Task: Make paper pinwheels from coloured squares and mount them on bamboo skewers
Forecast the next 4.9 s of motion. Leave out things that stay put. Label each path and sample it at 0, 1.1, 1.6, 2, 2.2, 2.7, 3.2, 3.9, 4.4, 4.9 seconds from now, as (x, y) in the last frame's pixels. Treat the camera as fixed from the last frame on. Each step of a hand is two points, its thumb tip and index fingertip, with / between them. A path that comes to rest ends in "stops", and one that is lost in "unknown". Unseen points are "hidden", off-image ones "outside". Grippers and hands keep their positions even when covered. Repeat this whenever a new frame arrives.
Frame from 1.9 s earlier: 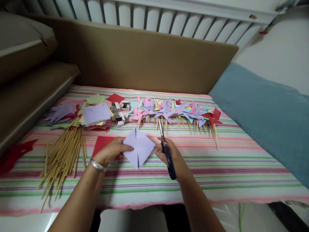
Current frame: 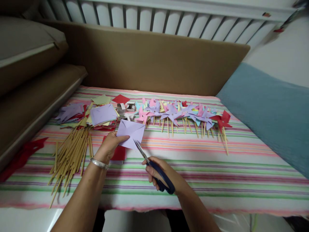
dark-handled scissors: (154, 168) (152, 167) (151, 167) (151, 167) (150, 167) (150, 167) (173, 157) (170, 147) (171, 145) (165, 147)
lilac pinwheel paper: (131, 135) (132, 135) (131, 135) (131, 135) (131, 135) (131, 136) (135, 141) (151, 154) (152, 144) (143, 137)
left hand: (131, 137)/(130, 134) (132, 138)/(131, 135) (132, 138)/(131, 135) (132, 138)/(130, 135) (132, 138)/(130, 135) (131, 140)/(131, 136) (133, 144)/(134, 140) (149, 153)/(151, 151) (156, 150)/(154, 145) (145, 143)/(144, 139)
right hand: (145, 165)/(144, 165) (143, 166)/(142, 163) (141, 167)/(141, 163) (140, 167)/(140, 162) (140, 166)/(140, 162) (141, 169)/(141, 163) (161, 159)/(162, 147) (160, 148)/(162, 137) (163, 142)/(168, 134) (156, 146)/(160, 136)

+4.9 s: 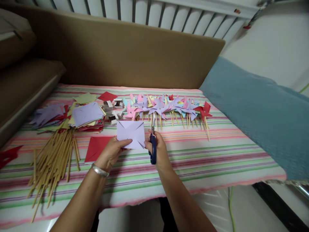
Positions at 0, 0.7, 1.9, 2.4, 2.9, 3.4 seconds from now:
dark-handled scissors: (153, 140) (142, 157) (142, 158) (142, 158) (141, 159) (145, 169)
lilac pinwheel paper: (131, 134) (118, 131) (119, 131) (119, 131) (118, 132) (107, 137)
left hand: (133, 140)/(132, 136) (121, 137)/(119, 132) (120, 138)/(120, 134) (120, 138)/(120, 133) (120, 138)/(120, 133) (110, 141)/(108, 138)
right hand: (144, 141)/(148, 131) (134, 159)/(133, 155) (133, 161)/(132, 156) (132, 161)/(131, 156) (131, 161)/(131, 156) (137, 170)/(138, 164)

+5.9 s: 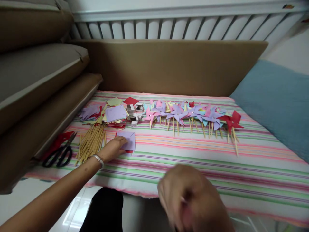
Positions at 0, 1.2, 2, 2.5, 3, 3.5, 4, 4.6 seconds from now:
lilac pinwheel paper: (127, 140) (150, 128) (146, 134) (143, 131) (151, 126) (142, 129) (144, 128) (148, 133)
left hand: (124, 150)/(129, 143) (142, 126)/(140, 126) (144, 129)/(144, 127) (141, 127)/(140, 124) (145, 128)/(145, 130) (144, 130)/(144, 126) (145, 130)/(143, 129) (150, 137)/(150, 137)

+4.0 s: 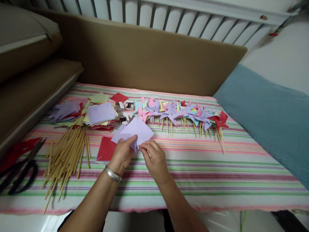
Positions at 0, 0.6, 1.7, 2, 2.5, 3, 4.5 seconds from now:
lilac pinwheel paper: (137, 133) (141, 137) (144, 141) (148, 147) (152, 140) (152, 140) (143, 138)
left hand: (138, 135)/(136, 133) (144, 142)/(144, 143) (143, 144)/(142, 142) (147, 150)/(148, 147) (150, 146)/(150, 143) (151, 146)/(150, 142) (142, 140)/(140, 138)
right hand: (143, 148)/(138, 147) (145, 145)/(144, 146) (151, 141)/(158, 133) (148, 148)/(154, 135) (154, 141)/(161, 130) (154, 141)/(160, 131) (146, 149)/(144, 148)

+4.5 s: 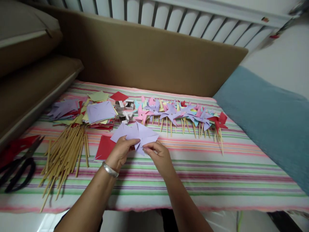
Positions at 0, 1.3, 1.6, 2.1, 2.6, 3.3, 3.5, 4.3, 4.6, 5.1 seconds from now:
lilac pinwheel paper: (142, 137) (144, 141) (150, 149) (151, 154) (153, 147) (151, 140) (151, 140) (136, 132) (139, 135) (142, 136)
left hand: (141, 139)/(140, 137) (145, 143)/(143, 140) (149, 152)/(150, 149) (151, 156)/(152, 156) (150, 143)/(147, 138) (149, 141)/(147, 138) (149, 141)/(148, 138) (133, 132)/(130, 127) (135, 134)/(133, 128) (141, 137)/(138, 135)
right hand: (145, 148)/(143, 148) (148, 144)/(149, 146) (153, 150)/(155, 135) (154, 156)/(151, 140) (154, 148)/(155, 136) (150, 141)/(158, 132) (151, 140)/(158, 133) (149, 142)/(151, 132) (147, 147)/(140, 141) (144, 145)/(142, 145)

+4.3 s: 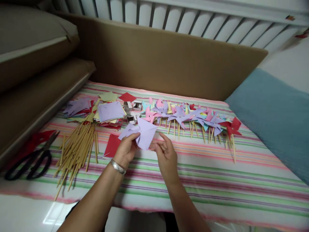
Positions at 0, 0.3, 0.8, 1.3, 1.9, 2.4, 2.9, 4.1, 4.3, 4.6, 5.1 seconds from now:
lilac pinwheel paper: (144, 133) (146, 135) (149, 137) (153, 140) (155, 141) (151, 140) (158, 155) (158, 143) (163, 142) (158, 142) (148, 138)
left hand: (141, 133)/(138, 128) (143, 135)/(141, 129) (149, 138)/(146, 135) (153, 141)/(150, 139) (156, 143)/(152, 140) (151, 140)/(150, 139) (158, 156)/(160, 153) (157, 143)/(155, 141) (157, 142)/(157, 139) (159, 144)/(158, 146) (148, 136)/(146, 136)
right hand: (156, 144)/(159, 134) (155, 148)/(148, 142) (151, 146)/(150, 146) (154, 143)/(155, 144) (155, 143)/(158, 146) (157, 145)/(159, 145) (159, 155)/(160, 136) (161, 142)/(170, 133) (164, 141)/(173, 133) (159, 141)/(169, 133) (159, 142)/(165, 133)

